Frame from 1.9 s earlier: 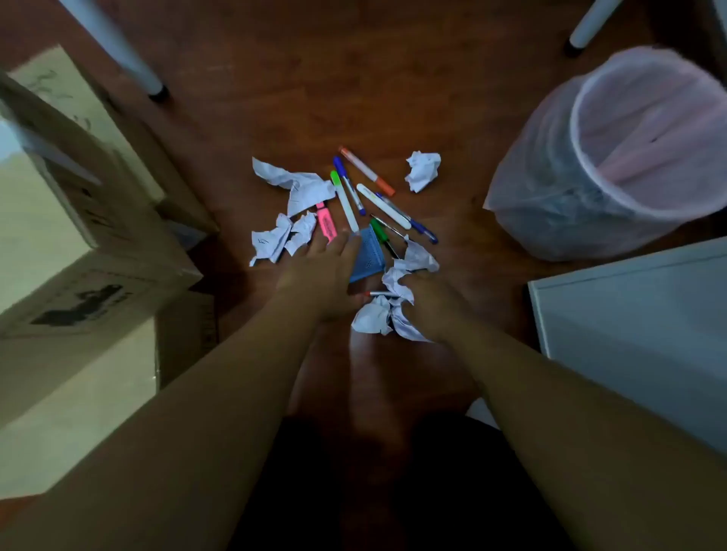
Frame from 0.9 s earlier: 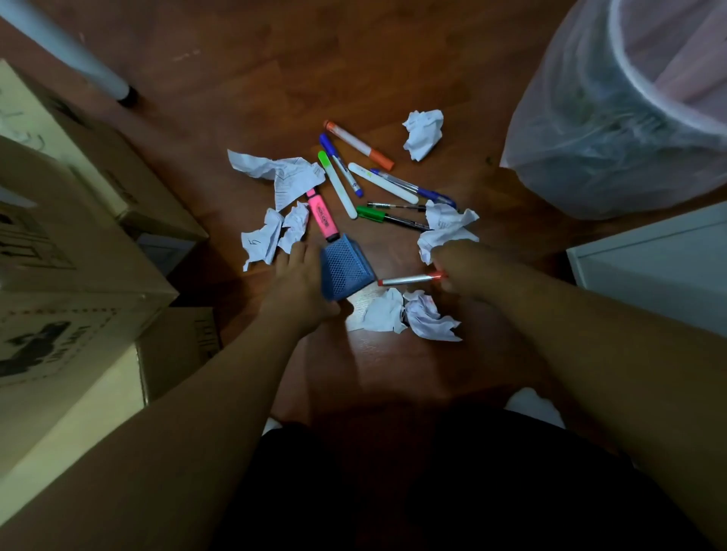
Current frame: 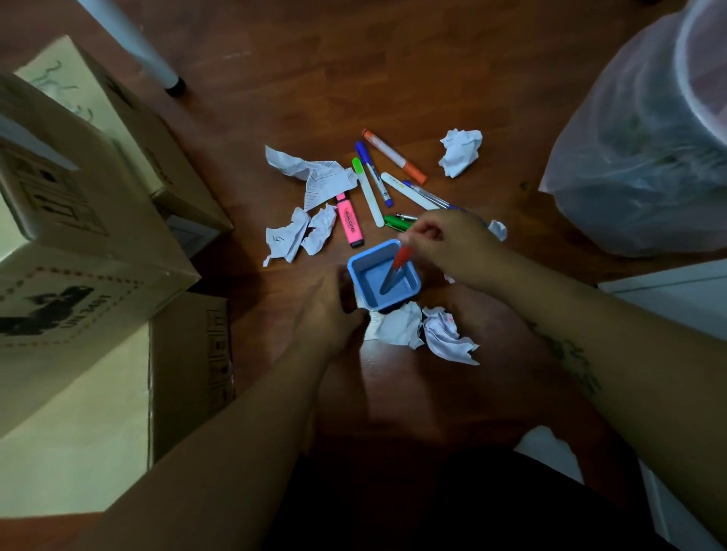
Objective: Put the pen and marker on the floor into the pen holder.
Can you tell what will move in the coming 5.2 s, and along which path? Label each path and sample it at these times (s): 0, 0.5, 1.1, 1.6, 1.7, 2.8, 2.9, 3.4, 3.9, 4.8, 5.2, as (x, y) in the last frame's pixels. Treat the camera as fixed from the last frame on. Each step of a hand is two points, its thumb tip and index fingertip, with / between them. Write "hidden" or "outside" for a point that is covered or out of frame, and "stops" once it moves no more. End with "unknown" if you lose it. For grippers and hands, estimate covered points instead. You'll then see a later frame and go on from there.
red-capped pen: (395, 267) (372, 259) stops
pink highlighter: (349, 220) (349, 220) (350, 202) (345, 183) (347, 182) (388, 262) (379, 270) stops
green-capped black marker: (399, 223) (401, 223) (410, 230) (435, 183) (432, 185) (397, 263) stops
white highlighter with green cap: (368, 192) (368, 192) (368, 192) (368, 192) (368, 192) (368, 192) (368, 192) (368, 192) (368, 192) (337, 179) (329, 210)
clear black pen: (407, 217) (407, 217) (407, 217) (407, 217) (407, 217) (407, 217) (407, 217) (407, 217) (423, 222) (449, 197) (438, 244)
left hand: (369, 314)/(355, 269) (352, 234)/(342, 231) (363, 231)/(346, 228) (355, 210)/(345, 202) (359, 213)/(349, 199) (380, 278)/(381, 269) (380, 274)/(382, 268) (357, 206)/(350, 218) (390, 201)/(371, 208) (353, 205)/(343, 204) (363, 245)/(350, 240)
right hand: (399, 235)/(406, 241) (423, 242)/(418, 224) (422, 247)/(423, 237) (425, 199)/(431, 187) (421, 201)/(428, 190) (426, 268)/(423, 244) (431, 263)/(421, 241) (456, 245)/(452, 231) (458, 226)/(451, 209) (472, 219)/(470, 213) (465, 265)/(466, 256)

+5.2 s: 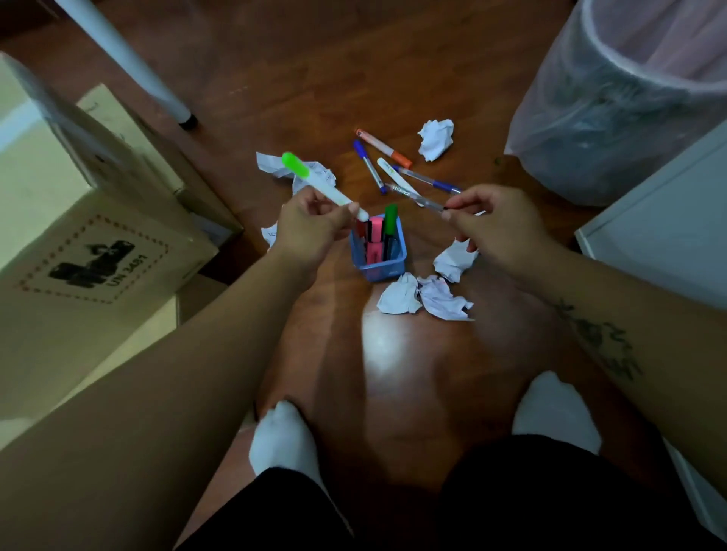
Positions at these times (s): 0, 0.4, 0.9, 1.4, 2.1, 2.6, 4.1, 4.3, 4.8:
white highlighter with green cap: (325, 186) (352, 239) (366, 249) stops
clear black pen: (419, 200) (406, 257) (390, 228) stops
blue-capped marker: (369, 165) (369, 165) (369, 165) (369, 165) (367, 166) (363, 165) (339, 211) (345, 215) (392, 247)
white highlighter with yellow cap: (400, 181) (400, 181) (400, 181) (400, 181) (397, 181) (404, 163) (396, 205) (403, 233) (400, 250)
left hand: (355, 208)/(344, 204) (364, 240)/(358, 243) (353, 211)/(345, 214) (358, 185)/(352, 188) (381, 176)/(371, 187) (375, 191)/(365, 196) (360, 229)/(352, 226) (361, 233)/(352, 230) (353, 222)/(351, 225)
right hand: (443, 211)/(444, 204) (432, 252)/(426, 243) (425, 206)/(421, 198) (433, 194)/(430, 192) (412, 198)/(420, 198) (414, 188)/(415, 188) (382, 231)/(383, 222) (395, 238)/(395, 233) (395, 217)/(404, 221)

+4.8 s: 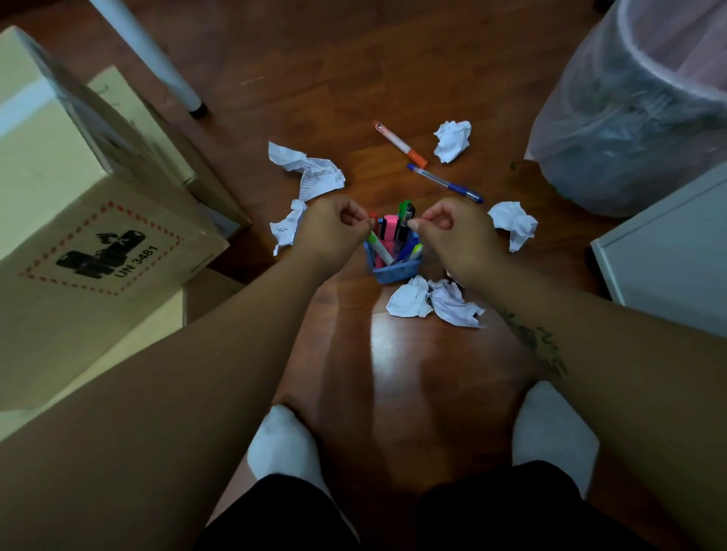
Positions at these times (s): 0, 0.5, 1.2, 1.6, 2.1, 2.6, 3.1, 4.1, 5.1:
orange marker: (401, 144) (401, 144) (403, 137) (406, 155) (368, 133) (364, 189) (381, 224) (390, 228) (390, 228)
blue ballpoint pen: (445, 183) (445, 183) (437, 175) (448, 175) (460, 123) (452, 197) hidden hidden (404, 218)
left hand: (369, 219)/(366, 223) (379, 173)/(377, 170) (404, 162)/(411, 151) (396, 159)/(396, 150) (365, 133)/(358, 123) (367, 180)/(346, 168) (382, 223)/(377, 206) (390, 242)/(389, 225) (396, 232)/(393, 236)
right hand: (413, 216)/(422, 221) (461, 200)/(456, 199) (456, 196)/(453, 183) (460, 197)/(460, 188) (479, 154)/(475, 145) (455, 169)/(479, 165) (423, 214)/(429, 201) (403, 253)/(397, 222) (419, 234)/(407, 224)

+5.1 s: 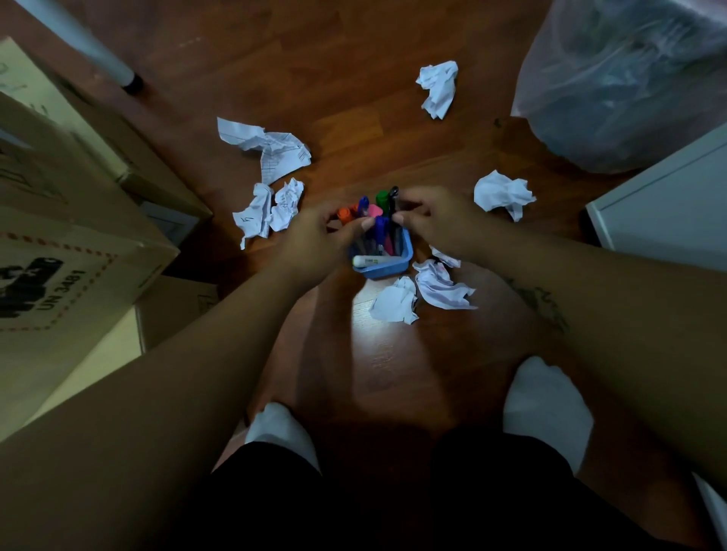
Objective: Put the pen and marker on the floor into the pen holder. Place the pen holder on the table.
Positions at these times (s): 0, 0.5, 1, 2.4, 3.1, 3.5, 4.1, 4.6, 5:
left hand: (370, 218)/(368, 223) (381, 248)/(369, 217) (383, 248)/(373, 224) (374, 284)/(369, 219) (380, 282)/(375, 220) (380, 279)/(360, 220) unknown
right hand: (397, 217)/(382, 206) (390, 260)/(384, 220) (387, 245)/(379, 220) (386, 303)/(386, 252) (387, 290)/(390, 235) (396, 280)/(391, 225) unknown

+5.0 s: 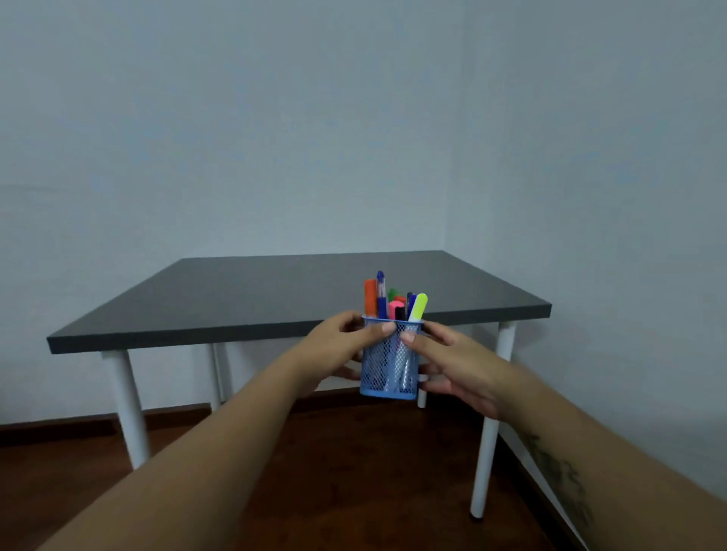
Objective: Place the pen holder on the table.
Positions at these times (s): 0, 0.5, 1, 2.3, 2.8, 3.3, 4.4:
blue mesh pen holder: (391, 358) (419, 302) (437, 285) (438, 250) (441, 243) stops
left hand: (394, 326)/(386, 320) (423, 276)/(412, 270) (407, 279)/(395, 280) (407, 259)/(395, 254) stops
right hand: (399, 339)/(398, 322) (404, 303)/(423, 267) (420, 284)/(445, 265) (433, 250)/(451, 256) (435, 249)/(444, 249) (431, 251)/(439, 252) (423, 263)/(433, 259)

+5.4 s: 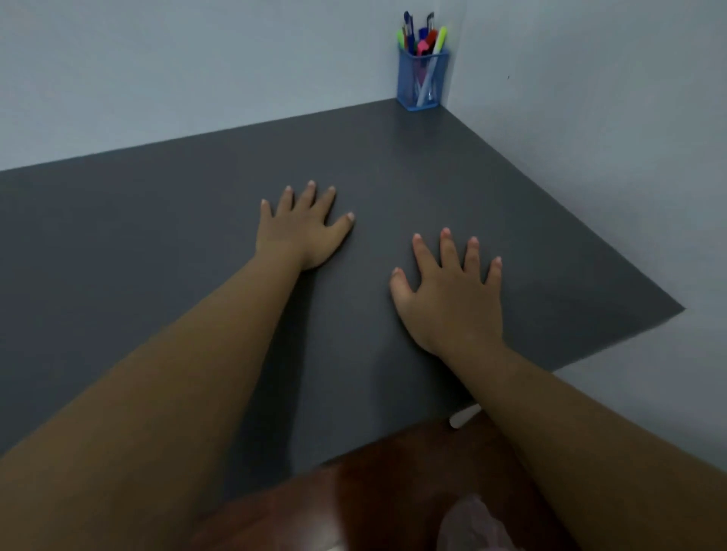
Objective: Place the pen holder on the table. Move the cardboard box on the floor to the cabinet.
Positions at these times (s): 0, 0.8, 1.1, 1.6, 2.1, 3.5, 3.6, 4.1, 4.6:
left hand: (351, 214)/(330, 188) (347, 503)/(310, 409) outside unknown
right hand: (398, 270)/(421, 232) (420, 410)/(429, 344) outside unknown

